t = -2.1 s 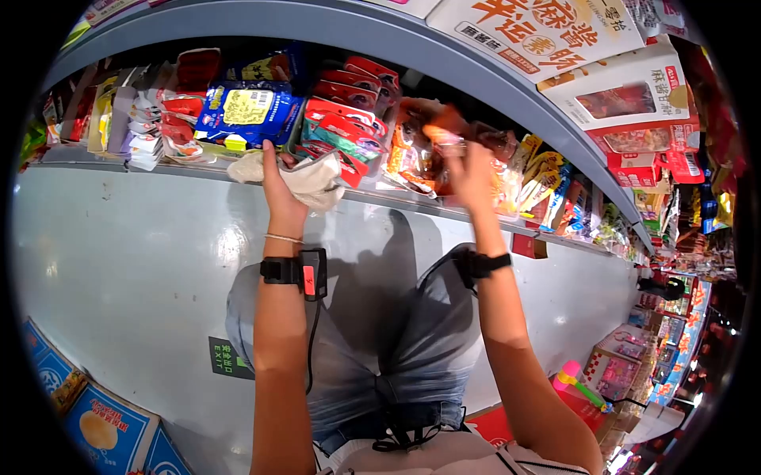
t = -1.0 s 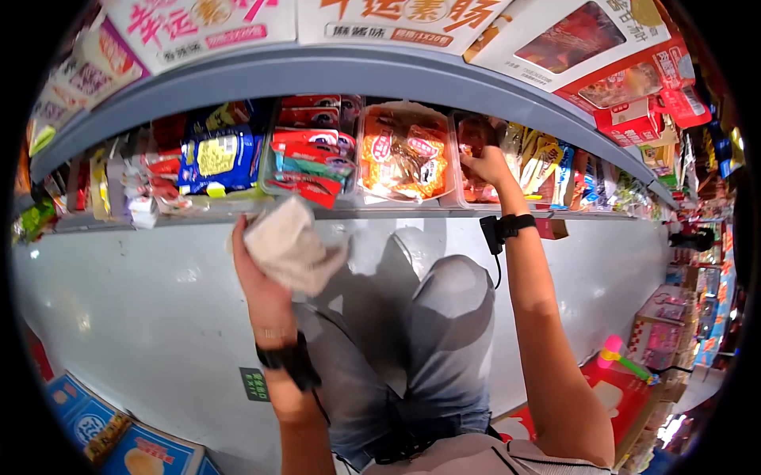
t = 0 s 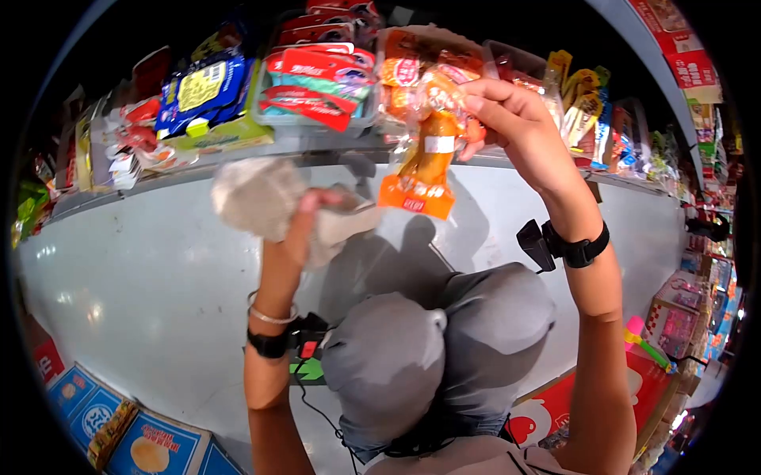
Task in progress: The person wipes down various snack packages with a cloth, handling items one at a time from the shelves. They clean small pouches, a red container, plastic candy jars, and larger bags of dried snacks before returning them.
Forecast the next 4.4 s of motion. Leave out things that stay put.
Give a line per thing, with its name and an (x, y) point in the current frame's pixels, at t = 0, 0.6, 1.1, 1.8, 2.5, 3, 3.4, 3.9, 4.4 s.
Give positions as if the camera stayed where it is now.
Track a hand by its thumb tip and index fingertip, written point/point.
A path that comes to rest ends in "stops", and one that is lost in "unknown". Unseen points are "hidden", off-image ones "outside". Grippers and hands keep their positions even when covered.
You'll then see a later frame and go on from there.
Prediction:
white cloth: (276, 204) (275, 218) (268, 78) (346, 43) (356, 27) (357, 8) (349, 46) (292, 14) (312, 98)
orange and clear snack pouch: (428, 148) (382, 174) (371, 47) (384, 22) (361, 5) outside (353, 12) (332, 1) (319, 32)
left hand: (310, 194)/(333, 204) (350, 236)/(335, 218) (362, 81)/(335, 53) outside (369, 10)/outside outside outside outside/(348, 15) outside
right hand: (472, 98)/(452, 101) (388, 136)/(367, 142) (426, 43)/(367, 45) (431, 21)/(395, 2) (410, 3)/(411, 12) outside outside outside/(354, 2) (401, 32)/outside

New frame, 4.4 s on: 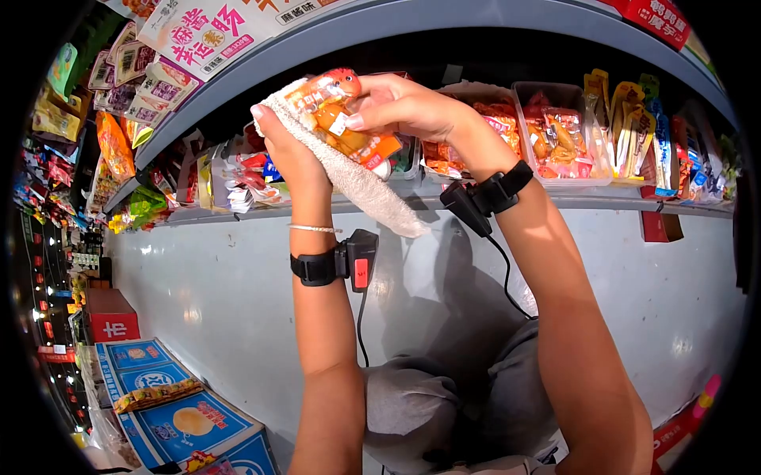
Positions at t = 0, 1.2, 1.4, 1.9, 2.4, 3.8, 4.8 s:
white cloth: (333, 164) (524, 116) (542, 113) (526, 150) (391, 126) (397, 125) (424, 84)
orange and clear snack pouch: (342, 119) (567, 142) stops
yellow bamboo shoot pouch: (630, 137) (630, 137) (635, 141) (621, 112) (416, 114) (443, 114) (453, 160)
left hand: (249, 110)/(301, 86) (488, 55)/(531, 80) (516, 62)/(565, 83) (519, 87)/(534, 122) (365, 81)/(406, 80) (373, 75)/(400, 82) (420, 82)/(448, 77)
right hand: (350, 124)/(327, 108) (611, 102)/(616, 103) (616, 139)/(619, 138) (627, 109)/(623, 114) (435, 106)/(430, 95) (445, 70)/(441, 100) (461, 67)/(440, 60)

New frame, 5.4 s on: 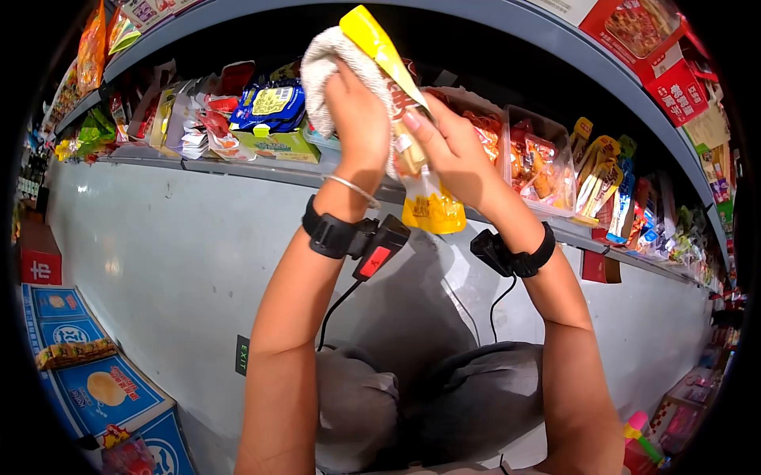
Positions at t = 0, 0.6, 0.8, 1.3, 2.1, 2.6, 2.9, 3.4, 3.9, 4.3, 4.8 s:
white cloth: (335, 65) (289, 70) (296, 65) (406, 75) (448, 108) (458, 98) (409, 86) (376, 64) (386, 66) (374, 60) (440, 109)
yellow bamboo shoot pouch: (407, 131) (381, 162) (417, 157) (570, 167) (550, 167) stops
yellow bamboo shoot pouch: (598, 180) (598, 180) (598, 180) (598, 180) (616, 175) (518, 108) (463, 61) (446, 107) (448, 111) (446, 122) (490, 63)
left hand: (342, 60)/(371, 65) (285, 56)/(319, 70) (293, 57)/(318, 56) (380, 37)/(406, 48) (441, 71)/(462, 78) (463, 70)/(479, 80) (478, 73)/(472, 73) (409, 39)/(427, 56) (434, 56)/(430, 87) (413, 42)/(415, 69) (512, 122)/(501, 129)
right hand: (407, 120)/(397, 110) (387, 160)/(366, 146) (423, 154)/(411, 140) (592, 145)/(579, 166) (609, 169)/(607, 171) (497, 118)/(491, 121) (448, 119)/(462, 85) (432, 149)/(434, 135) (436, 144)/(428, 133) (418, 153)/(410, 145) (477, 102)/(488, 67)

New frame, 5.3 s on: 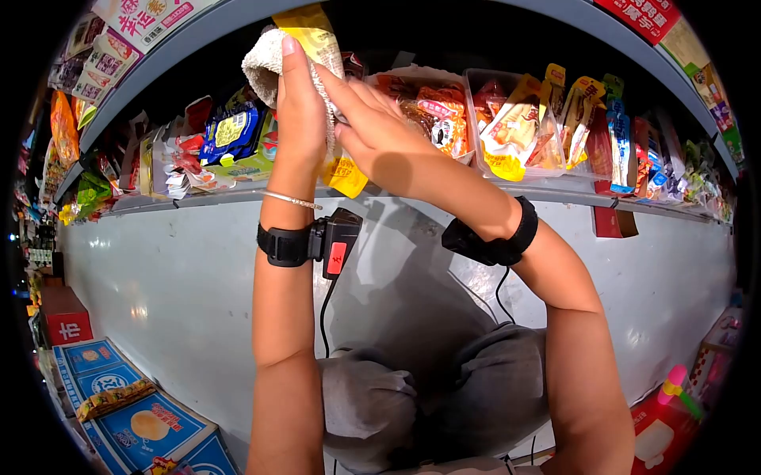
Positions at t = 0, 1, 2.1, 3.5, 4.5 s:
white cloth: (269, 65) (528, 132) (531, 137) (429, 104) (364, 81)
yellow bamboo shoot pouch: (323, 89) (571, 91) (578, 129) stops
blue bamboo shoot pouch: (621, 148) (621, 148) (620, 136) (498, 105) (463, 98)
left hand: (288, 41)/(322, 42) (540, 156)/(535, 164) (511, 104)/(531, 104) (404, 70)/(443, 59) (298, 33)/(345, 24)
right hand: (345, 125)/(320, 69) (590, 88)/(580, 90) (613, 167)/(628, 166) (485, 91)/(470, 86) (475, 71)/(447, 85)

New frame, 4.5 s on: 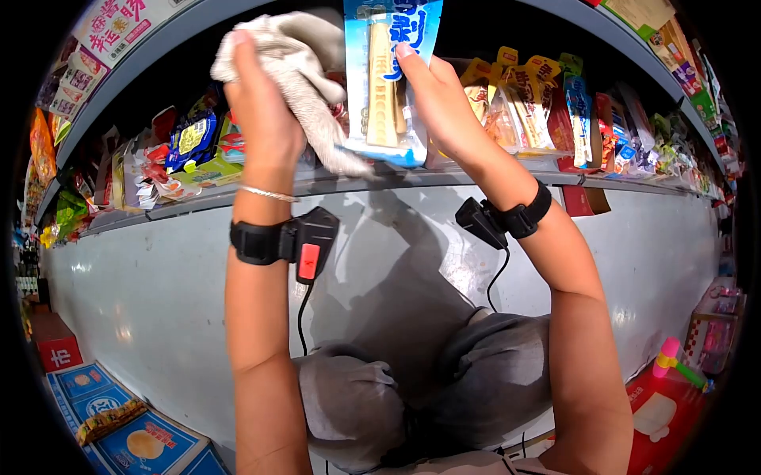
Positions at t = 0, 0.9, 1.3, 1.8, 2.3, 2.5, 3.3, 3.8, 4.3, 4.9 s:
white cloth: (295, 74) (375, 133) (363, 84) (356, 81) (375, 81) (366, 76) (334, 47) (272, 46) (399, 52) (455, 81)
blue bamboo shoot pouch: (388, 77) (434, 74) (418, 82) (413, 91) (424, 90) (418, 91) (406, 73) (327, 104) (428, 22) (504, 64)
left hand: (233, 37)/(277, 24) (433, 134)/(435, 130) (428, 103)/(416, 78) (410, 98)/(405, 81) (441, 112)/(428, 89) (435, 111)/(421, 83) (368, 52)/(363, 39) (290, 37)/(326, 55) (422, 67)/(440, 60) (504, 97)/(499, 78)
right hand: (398, 50)/(378, 69) (470, 16)/(451, 10) (427, 25)/(410, 31) (404, 48)/(399, 43) (405, 48)/(404, 52) (401, 44)/(402, 51) (424, 34)/(417, 50) (333, 106)/(327, 123) (450, 29)/(425, 26) (521, 51)/(508, 41)

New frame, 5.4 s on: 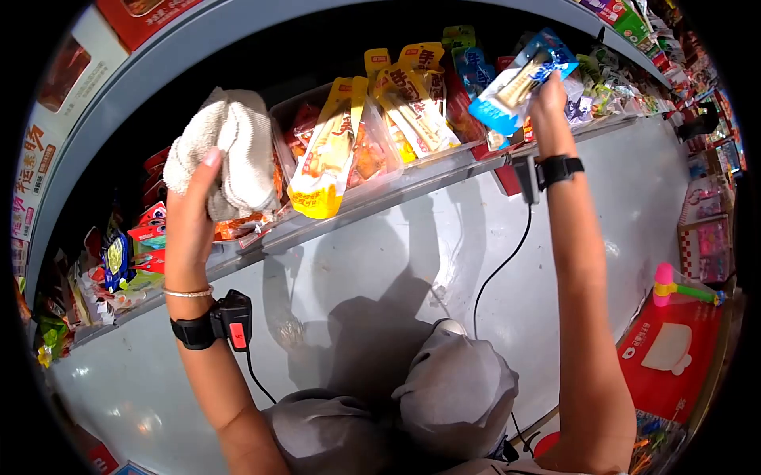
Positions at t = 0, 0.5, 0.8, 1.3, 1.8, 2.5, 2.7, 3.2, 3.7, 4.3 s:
white cloth: (228, 148) (271, 154) (261, 164) (215, 250) (181, 315) (158, 291) (178, 295) (218, 288) (207, 292) (231, 307)
blue bamboo shoot pouch: (523, 83) (497, 98) stops
red fish snack packet: (521, 108) (529, 112) (533, 101) (224, 254) (176, 312) (146, 342) (158, 310) (457, 139) (530, 103) (486, 135)
left hand: (211, 151)/(215, 124) (259, 144)/(255, 125) (252, 147)/(256, 130) (236, 247)/(240, 208) (161, 314)/(184, 283) (170, 323)/(182, 285) (172, 295)/(184, 266) (179, 287)/(181, 273) (186, 299)/(187, 285) (243, 310)/(247, 299)
right hand: (557, 69)/(539, 61) (532, 100)/(529, 92) (545, 89)/(547, 85) (319, 246)/(319, 219) (214, 303)/(218, 295) (210, 347)/(205, 340) (208, 305)/(213, 299) (476, 158)/(481, 173) (534, 117)/(536, 110) (442, 220)/(424, 213)

